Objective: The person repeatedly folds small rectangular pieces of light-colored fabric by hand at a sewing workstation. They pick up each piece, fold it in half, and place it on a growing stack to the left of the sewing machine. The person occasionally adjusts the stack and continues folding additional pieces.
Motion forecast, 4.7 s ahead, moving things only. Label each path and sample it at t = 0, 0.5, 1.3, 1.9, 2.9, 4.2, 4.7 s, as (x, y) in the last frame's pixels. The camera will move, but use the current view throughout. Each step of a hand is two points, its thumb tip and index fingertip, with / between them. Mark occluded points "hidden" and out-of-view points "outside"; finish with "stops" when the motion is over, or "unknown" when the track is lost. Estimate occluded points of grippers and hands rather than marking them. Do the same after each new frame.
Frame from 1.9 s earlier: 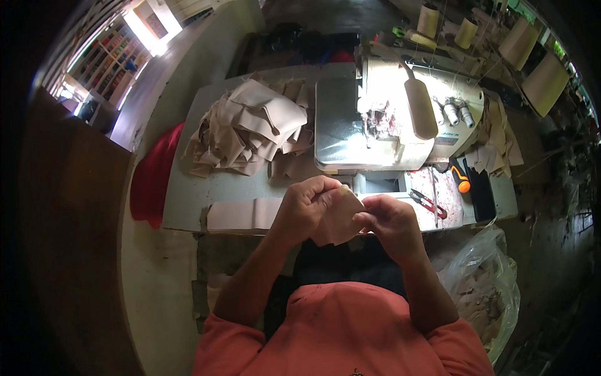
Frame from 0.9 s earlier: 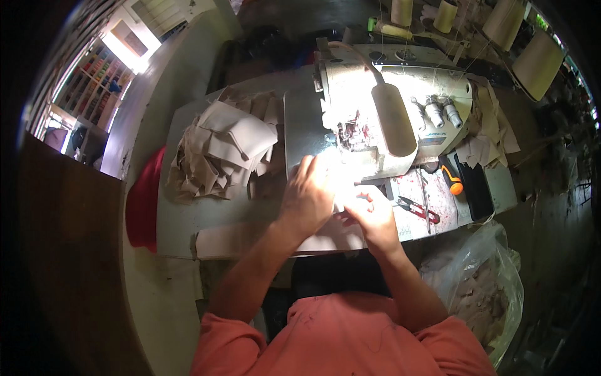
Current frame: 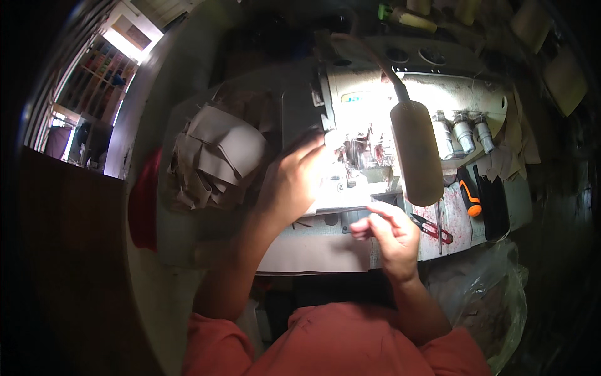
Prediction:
beige fabric strip: (324, 164) (201, 100) (235, 113) (235, 113) (235, 113) (235, 113) hidden
beige fabric strip: (296, 254) (296, 254) (271, 254) (283, 262) (315, 257) (334, 197) (297, 116)
left hand: (324, 169)/(326, 156) (188, 107)/(185, 97) (344, 268)/(348, 263) (251, 255)/(237, 227) (312, 252)/(314, 245) (333, 182)/(336, 173) (300, 123)/(310, 111)
right hand: (375, 220)/(368, 205) (390, 216)/(384, 210) (358, 232)/(357, 240) (334, 240)/(329, 241) (329, 273)/(327, 259) (351, 212)/(344, 201) (391, 222)/(385, 215)

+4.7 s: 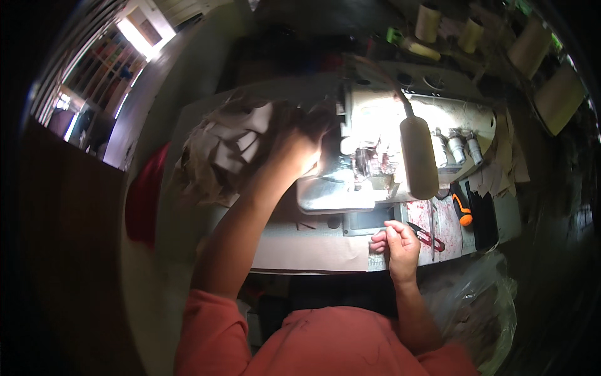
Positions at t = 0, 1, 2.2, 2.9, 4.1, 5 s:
beige fabric strip: (315, 127) (245, 126) (245, 126) (245, 126) (245, 126) hidden
beige fabric strip: (296, 254) (287, 245) (275, 257) (303, 262) (348, 202) (245, 138)
left hand: (319, 132)/(329, 123) (356, 252)/(352, 249) (240, 242)/(230, 217) (306, 251)/(301, 247) (346, 186)/(350, 179) (224, 111)/(213, 99)
right hand: (390, 230)/(384, 224) (385, 229)/(379, 229) (326, 236)/(316, 233) (318, 271)/(317, 263) (357, 216)/(352, 204) (393, 227)/(386, 222)

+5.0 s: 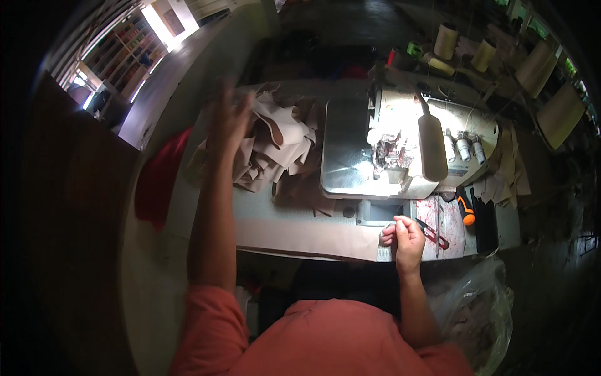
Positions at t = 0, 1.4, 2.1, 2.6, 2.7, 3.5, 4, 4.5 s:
beige fabric strip: (300, 239) (296, 237) (338, 239) (357, 204) (359, 202) (351, 182) (287, 93) (283, 145)
left hand: (257, 100)/(247, 88) (325, 243)/(312, 206) (341, 227)/(339, 226) (366, 189)/(363, 182) (368, 190)/(370, 182) (351, 183)/(358, 172) (296, 103)/(295, 92) (354, 230)/(350, 222)
right hand: (401, 223)/(395, 218) (355, 231)/(345, 232) (349, 251)/(347, 239) (370, 211)/(365, 215) (369, 212)/(366, 214) (371, 203)/(366, 194) (401, 226)/(395, 221) (418, 228)/(410, 224)

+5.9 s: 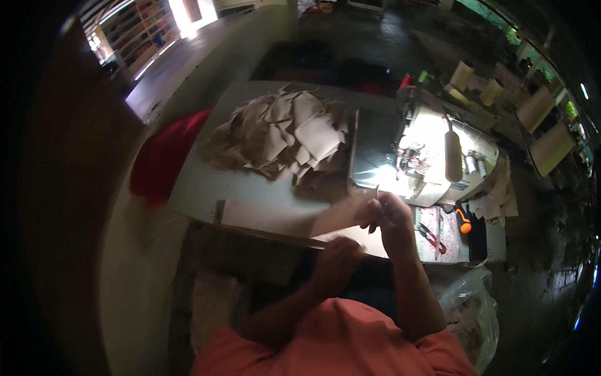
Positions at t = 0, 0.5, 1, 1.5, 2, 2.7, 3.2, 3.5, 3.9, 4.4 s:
beige fabric strip: (315, 222) (302, 223) (351, 233) (363, 225) (376, 199) (372, 190) (354, 115) (304, 107) (304, 107) hidden
beige fabric strip: hidden hidden (339, 233) (339, 233) (339, 233) (339, 233) (339, 233) (339, 233) (311, 226) (309, 226)
left hand: (357, 249)/(356, 251) (249, 181)/(253, 160) (367, 225)/(364, 190) (375, 213)/(372, 213) (387, 188)/(387, 183) (382, 184)/(387, 176) (357, 113)/(367, 107) (356, 208)/(354, 201) (373, 236)/(370, 236) (211, 194)/(223, 180)
right hand: (371, 205)/(368, 207) (382, 208)/(372, 210) (371, 233)/(367, 230) (380, 239)/(381, 227) (391, 210)/(387, 205) (391, 203)/(387, 194) (406, 226)/(402, 220) (411, 221)/(406, 216) (406, 231)/(400, 229) (410, 224)/(403, 224)

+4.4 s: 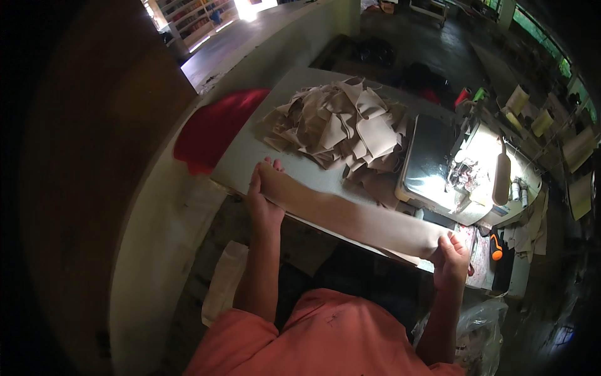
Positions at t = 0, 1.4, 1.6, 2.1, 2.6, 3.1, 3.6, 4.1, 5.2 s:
beige fabric strip: (352, 219) (410, 227) (416, 225) (423, 208) (426, 199) (417, 147) (373, 129) stops
beige fabric strip: hidden (321, 207) (321, 207) (321, 207) (321, 207) (321, 207) (321, 207) (350, 219) (358, 221)
left hand: (261, 171)/(274, 160) (414, 212)/(412, 208) (418, 212)/(415, 209) (427, 196)/(430, 189) (429, 185)/(434, 175) (420, 156)/(431, 148) (401, 210)/(405, 202) (410, 233)/(408, 234) (398, 261)/(402, 201)
right hand: (445, 236)/(439, 235) (420, 236)/(433, 209) (423, 237)/(425, 227) (429, 220)/(427, 217) (433, 213)/(432, 205) (441, 240)/(440, 231) (442, 238)/(437, 233) (433, 238)/(425, 241) (405, 224)/(395, 226)

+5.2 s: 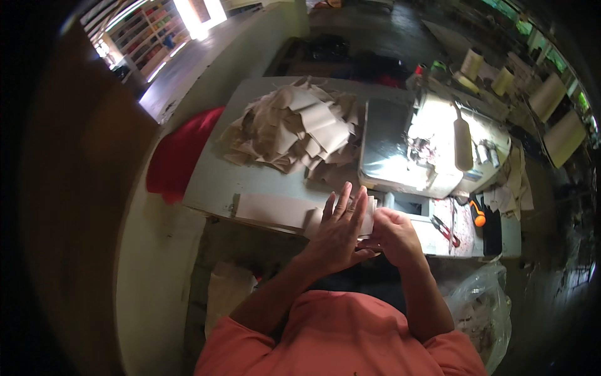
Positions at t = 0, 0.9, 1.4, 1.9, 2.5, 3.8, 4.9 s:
beige fabric strip: (324, 219) (394, 188) (395, 179) (353, 120) (326, 104) stops
beige fabric strip: (277, 211) (277, 211) (277, 211) (277, 211) (314, 222) (363, 217) (368, 218)
left hand: (375, 251)/(364, 191) (390, 184)/(394, 174) (393, 179)/(399, 165) (358, 110)/(363, 103) (387, 236)/(384, 234) (375, 245)/(368, 195) (386, 193)/(387, 193)
right hand: (373, 212)/(364, 217) (399, 202)/(400, 196) (403, 193)/(398, 186) (420, 221)/(414, 216) (428, 229)/(423, 224) (380, 209)/(369, 210) (402, 212)/(398, 213)

